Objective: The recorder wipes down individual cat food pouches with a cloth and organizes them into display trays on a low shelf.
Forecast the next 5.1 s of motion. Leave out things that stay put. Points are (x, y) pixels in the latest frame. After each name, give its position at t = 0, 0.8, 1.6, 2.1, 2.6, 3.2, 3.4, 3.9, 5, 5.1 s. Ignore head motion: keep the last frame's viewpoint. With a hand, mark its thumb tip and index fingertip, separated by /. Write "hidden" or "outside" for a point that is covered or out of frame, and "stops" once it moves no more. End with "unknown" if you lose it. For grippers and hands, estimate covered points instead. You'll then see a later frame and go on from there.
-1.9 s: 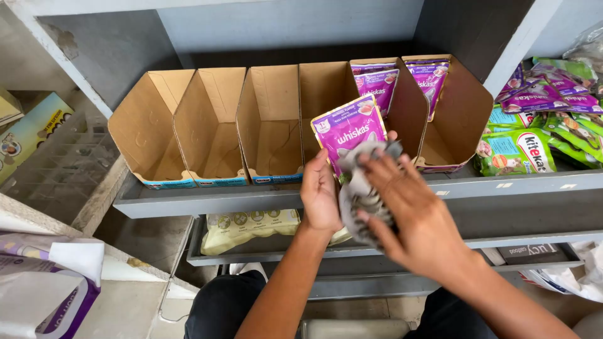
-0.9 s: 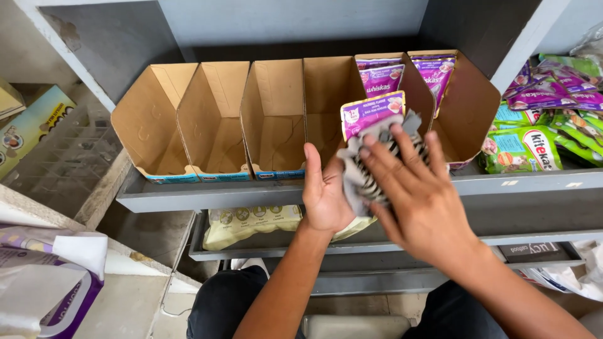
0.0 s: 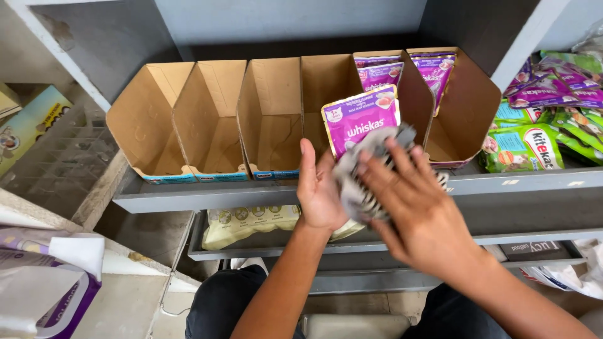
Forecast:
purple Whiskas cat food pouch: (366, 134) (357, 136) (356, 135) (358, 133) (350, 136) (344, 135) (344, 132) (348, 127) (345, 136) (343, 135)
grey and black striped cloth: (377, 177) (379, 171) (369, 180) (371, 186) (442, 155) (392, 177) (379, 184) (370, 206) (421, 187) (412, 186)
left hand: (301, 145)/(362, 129) (307, 142)/(363, 124) (316, 144)/(360, 114) (327, 143)/(373, 118) (323, 136)/(361, 108) (315, 140)/(361, 107) (315, 142)/(354, 109) (313, 144)/(348, 124) (314, 136)/(354, 103) (314, 135)/(352, 101)
right hand: (369, 213)/(364, 167) (373, 203)/(370, 158) (365, 224)/(357, 181) (365, 229)/(354, 183) (428, 183)/(443, 131) (382, 213)/(382, 164) (374, 224)/(368, 174) (366, 245)/(349, 197) (417, 186)/(423, 163) (404, 190)/(412, 169)

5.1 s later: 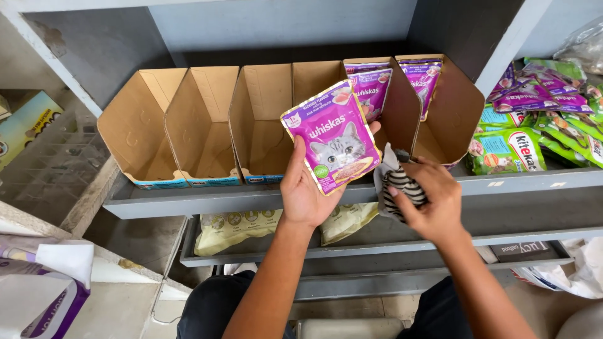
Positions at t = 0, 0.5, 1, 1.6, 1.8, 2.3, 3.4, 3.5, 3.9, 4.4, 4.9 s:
purple Whiskas cat food pouch: (332, 137) (341, 140) (337, 137) (373, 143) (369, 143) (372, 143) (369, 140) (371, 153) (346, 139) (340, 137) (365, 147)
grey and black striped cloth: (400, 186) (399, 189) (395, 188) (367, 185) (372, 162) (357, 174) (354, 180) (372, 160) (364, 188) (374, 189) (370, 175)
left hand: (302, 137)/(339, 103) (313, 137)/(356, 111) (305, 132)/(344, 111) (315, 150)/(367, 137) (305, 154)/(358, 129) (309, 159)/(363, 135) (302, 156)/(343, 144) (302, 157)/(361, 131) (283, 143)/(349, 124) (275, 143)/(342, 114) (299, 152)/(357, 131)
right hand: (393, 190)/(400, 170) (389, 193)/(397, 174) (386, 189)/(395, 175) (351, 224)/(356, 183) (359, 183)/(362, 138) (344, 206)/(340, 159) (342, 206)/(338, 152) (357, 174)/(367, 122) (343, 230)/(338, 180) (360, 228)/(352, 179) (366, 214)/(359, 162)

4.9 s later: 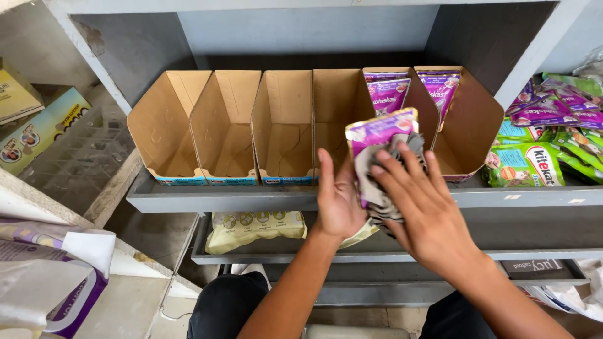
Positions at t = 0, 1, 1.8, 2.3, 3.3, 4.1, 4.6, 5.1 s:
purple Whiskas cat food pouch: (384, 153) (398, 174) (383, 159) (396, 160) (395, 160) (376, 157) (383, 155) (383, 157)
grey and black striped cloth: (388, 181) (444, 192) (381, 186) (388, 183) (393, 164) (400, 173) (387, 190) (387, 206)
left hand: (319, 156)/(377, 137) (382, 169)/(404, 163) (312, 161)/(376, 151) (331, 169)/(377, 144) (325, 162)/(386, 144) (309, 156)/(369, 140) (319, 160)/(378, 137) (319, 164)/(377, 142)
right hand: (382, 219)/(378, 168) (414, 192)/(422, 190) (367, 224)/(358, 173) (367, 215)/(369, 165) (377, 182)/(387, 132) (383, 188)/(398, 143) (378, 205)/(387, 151) (381, 221)/(378, 167)

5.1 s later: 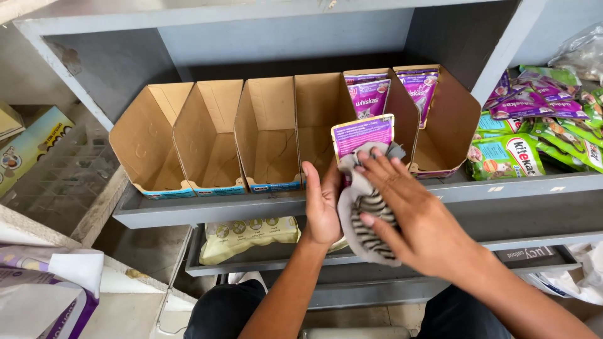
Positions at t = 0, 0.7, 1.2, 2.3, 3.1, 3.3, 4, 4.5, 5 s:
purple Whiskas cat food pouch: (366, 156) (380, 163) (360, 155) (366, 158) (373, 159) (369, 158) (353, 153) (355, 151) (357, 147)
grey and black striped cloth: (371, 205) (384, 165) (369, 188) (374, 186) (368, 187) (363, 194) (371, 182) (364, 195) (357, 201)
left hand: (303, 167)/(359, 142) (310, 170)/(373, 137) (293, 164)/(343, 119) (299, 167)/(364, 139) (301, 170)/(360, 159) (296, 168)/(359, 155) (277, 165)/(345, 129) (288, 166)/(350, 147) (290, 163)/(356, 147)
right hand: (366, 220)/(359, 167) (371, 185)/(372, 134) (361, 207)/(359, 159) (367, 200)/(370, 146) (352, 210)/(349, 161) (351, 229)/(340, 179) (365, 205)/(363, 155) (360, 219)/(352, 169) (342, 237)/(336, 188)

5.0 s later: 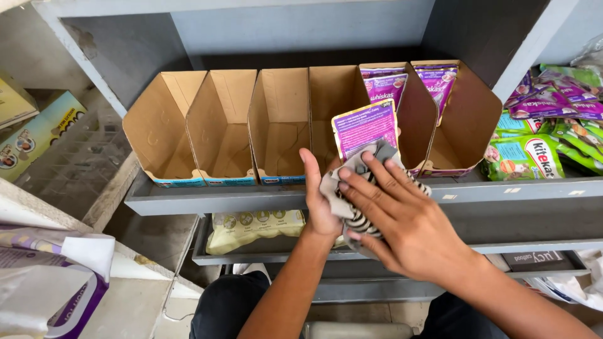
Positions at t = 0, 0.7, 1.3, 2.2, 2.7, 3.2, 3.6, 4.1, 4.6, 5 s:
purple Whiskas cat food pouch: (368, 143) (361, 142) (364, 145) (347, 142) (342, 138) (338, 139) (347, 141) (380, 166) (437, 184) (464, 200)
grey and black striped cloth: (367, 198) (375, 185) (377, 178) (377, 180) (361, 199) (371, 206) (367, 202) (403, 182) (474, 225) (503, 233)
left hand: (299, 157)/(367, 142) (295, 157)/(358, 134) (307, 157)/(367, 136) (326, 146)/(363, 117) (318, 146)/(352, 113) (311, 146)/(341, 106) (321, 147)/(358, 112) (335, 167)/(393, 141) (406, 192)/(407, 139) (477, 202)/(489, 172)
right hand: (351, 233)/(347, 184) (368, 210)/(366, 165) (369, 206)/(369, 159) (367, 206)/(368, 159) (356, 230)/(350, 185) (362, 245)/(355, 195) (368, 241)/(355, 196) (397, 188)/(408, 134) (460, 221)/(463, 217) (482, 230)/(484, 226)

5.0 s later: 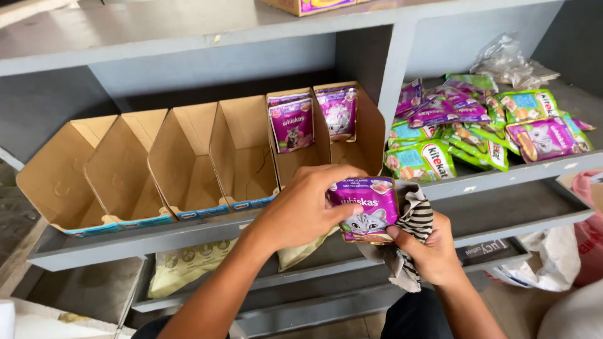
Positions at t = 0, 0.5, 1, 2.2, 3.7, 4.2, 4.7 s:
purple Whiskas cat food pouch: (365, 209) (353, 75) (353, 73) (341, 122) stops
grey and black striped cloth: (411, 234) (414, 160) (398, 177) (399, 184) stops
left hand: (355, 211)/(362, 183) (338, 77)/(342, 50) (340, 68)/(349, 42) (332, 106)/(335, 107) (368, 170)/(363, 157) (329, 162)/(318, 152) (311, 161)/(301, 131)
right hand: (394, 234)/(394, 230) (403, 163)/(406, 156) (393, 189)/(387, 154) (395, 193)/(390, 162) (390, 196)/(395, 166) stops

